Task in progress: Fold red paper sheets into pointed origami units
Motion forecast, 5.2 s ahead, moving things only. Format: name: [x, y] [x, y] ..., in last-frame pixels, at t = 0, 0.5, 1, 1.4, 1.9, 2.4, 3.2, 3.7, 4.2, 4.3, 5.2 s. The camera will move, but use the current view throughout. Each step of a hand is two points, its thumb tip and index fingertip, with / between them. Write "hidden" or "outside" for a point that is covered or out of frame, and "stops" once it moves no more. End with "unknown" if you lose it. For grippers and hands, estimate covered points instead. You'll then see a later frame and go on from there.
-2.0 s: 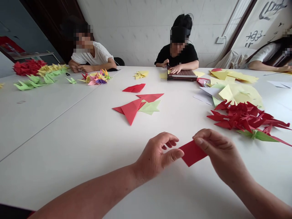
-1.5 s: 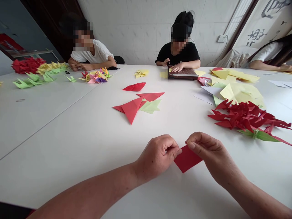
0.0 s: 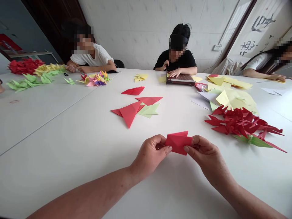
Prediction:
red origami paper: [178, 143] [169, 143] [166, 139] [168, 141] [166, 137] [164, 137] [164, 136] [163, 135] [163, 135] [163, 135] [166, 137]
left hand: [172, 146]/[171, 148] [163, 139]/[163, 133] [158, 138]/[156, 121] [154, 139]/[166, 135] [158, 150]/[166, 149] [157, 157]/[164, 151] [156, 155]/[164, 151] [166, 169]/[169, 144] [170, 173]/[167, 147] [170, 175]/[167, 148] [167, 173]/[167, 147]
right hand: [185, 146]/[189, 149] [186, 153]/[184, 161] [185, 150]/[175, 154] [180, 151]/[176, 154] [180, 143]/[179, 147] [176, 139]/[176, 139] [175, 137]/[175, 139] [176, 137]/[175, 140] [176, 137]/[176, 140] [176, 137]/[176, 139] [188, 150]/[186, 143]

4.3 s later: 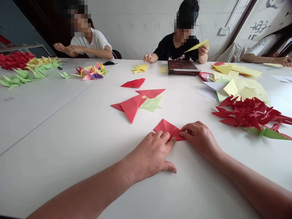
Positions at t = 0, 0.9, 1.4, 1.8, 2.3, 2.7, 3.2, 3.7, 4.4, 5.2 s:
red origami paper: [168, 130] [172, 131] [166, 130] [168, 131] [171, 131] [176, 144] [176, 146] [183, 148] stops
left hand: [178, 171]/[173, 143] [174, 168]/[173, 142] [167, 163]/[165, 153] [159, 136]/[161, 119] [164, 128]/[168, 128] [165, 136]/[161, 139] [163, 141]/[177, 136] [170, 146]/[182, 143] [171, 148]/[182, 145] [172, 150]/[182, 146]
right hand: [182, 131]/[182, 133] [196, 144]/[193, 137] [178, 146]/[173, 142] [181, 142]/[174, 136] [178, 140]/[176, 138] [180, 138]/[179, 130] [182, 141]/[180, 141] [185, 141]/[181, 139] stops

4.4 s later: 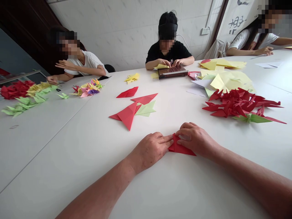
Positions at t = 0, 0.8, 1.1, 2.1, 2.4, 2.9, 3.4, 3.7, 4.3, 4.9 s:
red origami paper: [178, 145] [178, 146] [178, 146] [174, 146] [174, 147] [182, 144] [181, 127] [172, 124] [167, 123] [158, 117]
left hand: [166, 147]/[176, 143] [168, 149]/[176, 144] [169, 153]/[176, 143] [169, 178]/[165, 152] [159, 167]/[162, 151] [178, 150]/[178, 146] [178, 131]/[176, 133] [171, 122]/[171, 123] [164, 119]/[167, 125] [155, 117]/[157, 113]
right hand: [180, 139]/[176, 137] [179, 139]/[176, 137] [179, 139]/[173, 134] [179, 140]/[172, 136] [179, 140]/[172, 137] [180, 136]/[173, 135] [193, 116]/[187, 113] [189, 116]/[186, 112] [166, 116]/[166, 112] [163, 117]/[155, 115]

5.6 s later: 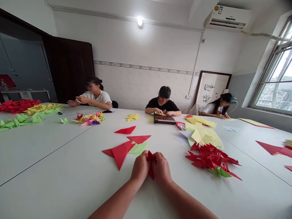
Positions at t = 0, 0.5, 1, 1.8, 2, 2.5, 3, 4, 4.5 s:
red origami paper: [151, 163] [153, 169] [153, 175] stops
left hand: [149, 159]/[149, 162] [147, 165]/[149, 166] [146, 172]/[151, 173] [144, 179]/[148, 173] [145, 177]/[147, 171] [152, 182]/[152, 167] [146, 191]/[147, 171] [150, 186]/[153, 176] [145, 176]/[150, 172]
right hand: [156, 160]/[152, 162] [158, 164]/[156, 166] [158, 168]/[154, 170] [153, 186]/[152, 167] [153, 186]/[152, 167] [152, 185]/[152, 167] [153, 186]/[152, 167] [156, 178]/[152, 170] [156, 176]/[151, 169]

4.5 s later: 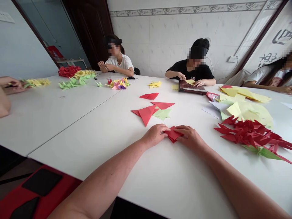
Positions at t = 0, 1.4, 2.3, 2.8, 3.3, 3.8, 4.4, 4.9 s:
left hand: [168, 135]/[172, 132] [167, 128]/[169, 130] [175, 149]/[174, 138] [173, 149]/[172, 132] [172, 145]/[170, 136] [172, 145]/[169, 140] [174, 158]/[177, 142] [173, 156]/[175, 146]
right hand: [177, 137]/[173, 130] [177, 131]/[172, 131] [175, 147]/[174, 132] [186, 141]/[178, 133] [183, 142]/[178, 135] [182, 138]/[177, 139] [185, 135]/[182, 137] [182, 134]/[179, 133]

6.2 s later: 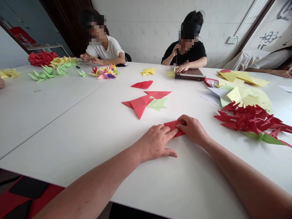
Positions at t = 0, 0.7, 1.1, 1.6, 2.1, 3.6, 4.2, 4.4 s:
red origami paper: [174, 128] [174, 128] [175, 129] [173, 128] [173, 131] [174, 132] [177, 134] [176, 135]
left hand: [179, 156]/[177, 132] [179, 157]/[176, 137] [178, 157]/[175, 137] [174, 157]/[175, 142] [163, 130]/[170, 124] [169, 128]/[171, 128] [167, 134]/[169, 141] [167, 136]/[168, 142]
right hand: [179, 125]/[178, 124] [180, 126]/[180, 127] [183, 121]/[183, 124] [181, 125]/[182, 128] [183, 127]/[179, 130] [183, 142]/[176, 137] [183, 144]/[183, 143] [185, 141]/[184, 145]

